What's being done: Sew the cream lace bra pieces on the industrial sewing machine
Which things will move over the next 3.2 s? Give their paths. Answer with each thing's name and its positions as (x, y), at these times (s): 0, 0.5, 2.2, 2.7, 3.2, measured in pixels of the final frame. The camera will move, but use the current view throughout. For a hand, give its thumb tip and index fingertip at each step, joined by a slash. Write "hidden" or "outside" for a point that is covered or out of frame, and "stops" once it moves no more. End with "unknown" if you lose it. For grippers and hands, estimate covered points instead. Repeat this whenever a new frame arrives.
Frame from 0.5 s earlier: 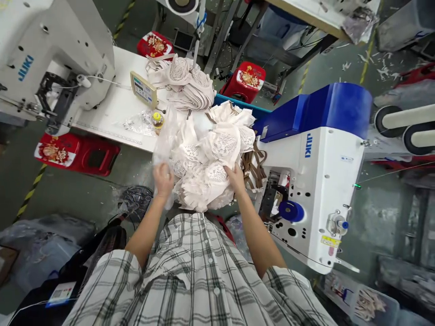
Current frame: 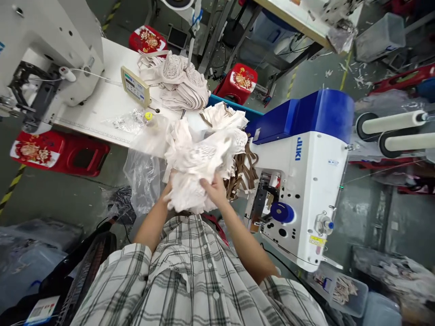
stack of cream lace bras: (194, 172) (191, 171) (167, 233) (185, 251) (215, 242)
right hand: (200, 175)/(199, 167) (207, 168)/(206, 164) (216, 259)/(185, 232) (204, 264)/(191, 250) (224, 254)/(222, 247)

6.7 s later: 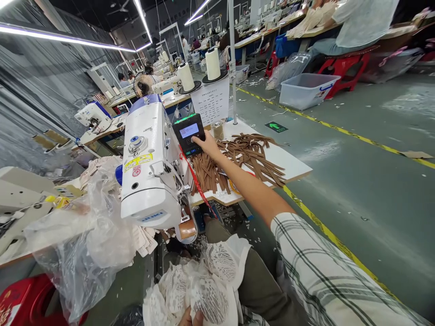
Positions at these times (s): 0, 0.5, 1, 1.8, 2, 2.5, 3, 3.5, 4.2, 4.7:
cream lace bra: hidden hidden hidden (220, 284) (216, 296) (209, 292) (199, 279) (191, 251) (191, 247) (197, 245)
right hand: (193, 137)/(197, 134) (193, 137)/(197, 133) (190, 151)/(204, 130) (194, 158)/(208, 138) (213, 258)/(198, 228) (213, 275)/(209, 262) (204, 254)/(213, 259) (191, 228)/(204, 231) (200, 233)/(197, 230) (220, 245)/(226, 255)

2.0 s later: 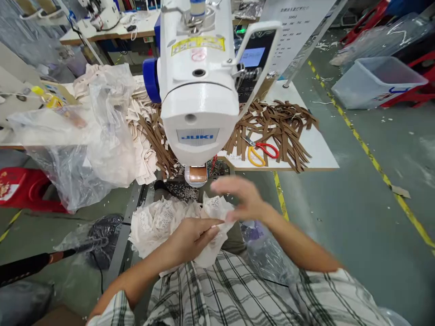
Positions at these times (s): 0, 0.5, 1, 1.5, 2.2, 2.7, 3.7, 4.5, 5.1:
cream lace bra: (212, 228) (205, 224) (201, 212) (197, 190) (195, 187) (201, 188) (200, 193) (200, 181) (201, 180)
left hand: (216, 228)/(222, 238) (211, 206)/(203, 217) (204, 197)/(196, 204) (187, 170)/(175, 177) (182, 171)/(168, 177) (184, 169)/(170, 176) (198, 182)/(188, 189) (189, 166)/(181, 165) (185, 167)/(180, 167)
right hand: (227, 201)/(216, 172) (214, 214)/(210, 203) (213, 195)/(217, 202) (204, 170)/(214, 179) (210, 178)/(201, 177) (221, 194)/(219, 203) (208, 184)/(214, 190) (204, 169)/(209, 170) (224, 178)/(216, 177)

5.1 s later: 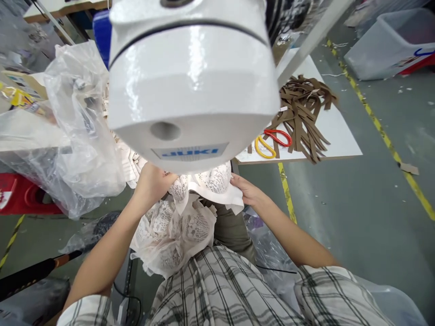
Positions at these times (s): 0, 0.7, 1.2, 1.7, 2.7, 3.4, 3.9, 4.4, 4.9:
clear plastic bag: (71, 140) (71, 140) (71, 140) (71, 140) (71, 140) (66, 162) (81, 188) (96, 218) (127, 279)
cream lace bra: (200, 186) (222, 205) (200, 195) (199, 193) (193, 193) (207, 198) (227, 193) (221, 195) (221, 191)
left hand: (180, 172)/(174, 174) (211, 234)/(219, 214) (183, 176)/(168, 187) unknown
right hand: (228, 180)/(218, 177) (240, 218)/(237, 216) (198, 175)/(220, 184) (201, 176)/(219, 182) (206, 198)/(211, 184) (228, 205)/(233, 209) (237, 197)/(241, 194) (221, 205)/(223, 198) (183, 297)/(185, 279)

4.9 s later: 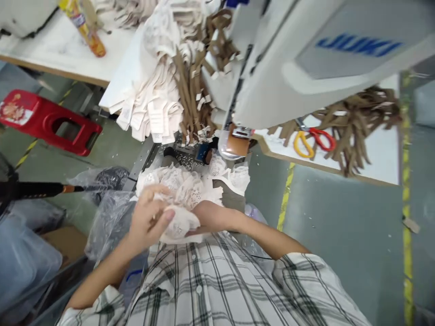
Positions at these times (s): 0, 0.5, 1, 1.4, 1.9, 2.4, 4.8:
cream lace bra: (178, 225) (256, 202) (258, 143) (256, 142) (250, 150) (251, 155) (241, 151)
left hand: (173, 210)/(173, 210) (243, 182)/(232, 192) (235, 133)/(214, 140) (226, 134)/(206, 133) (222, 129)/(209, 133) (220, 127)/(219, 125) unknown
right hand: (188, 237)/(189, 226) (256, 218)/(252, 201) (253, 138)/(257, 152) (253, 131)/(257, 143) (244, 179)/(231, 173) (269, 172)/(254, 173) (276, 151)/(269, 152)

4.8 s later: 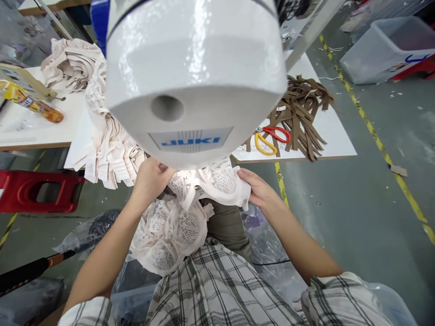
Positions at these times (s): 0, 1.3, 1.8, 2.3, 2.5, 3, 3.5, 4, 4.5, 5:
cream lace bra: (204, 183) (195, 189) (200, 190) (209, 192) (230, 193) (210, 197) stops
cream lace bra: hidden hidden hidden hidden hidden (165, 253) (182, 255) (224, 248) (204, 206) (199, 194)
right hand: (235, 171)/(232, 171) (201, 173)/(215, 180) (217, 179)/(224, 190) (235, 178)/(233, 183) (260, 181)/(263, 187) (196, 207)/(196, 206) (191, 284)/(194, 271) (238, 267)/(230, 256) (207, 190)/(222, 201) (202, 169)/(215, 180)

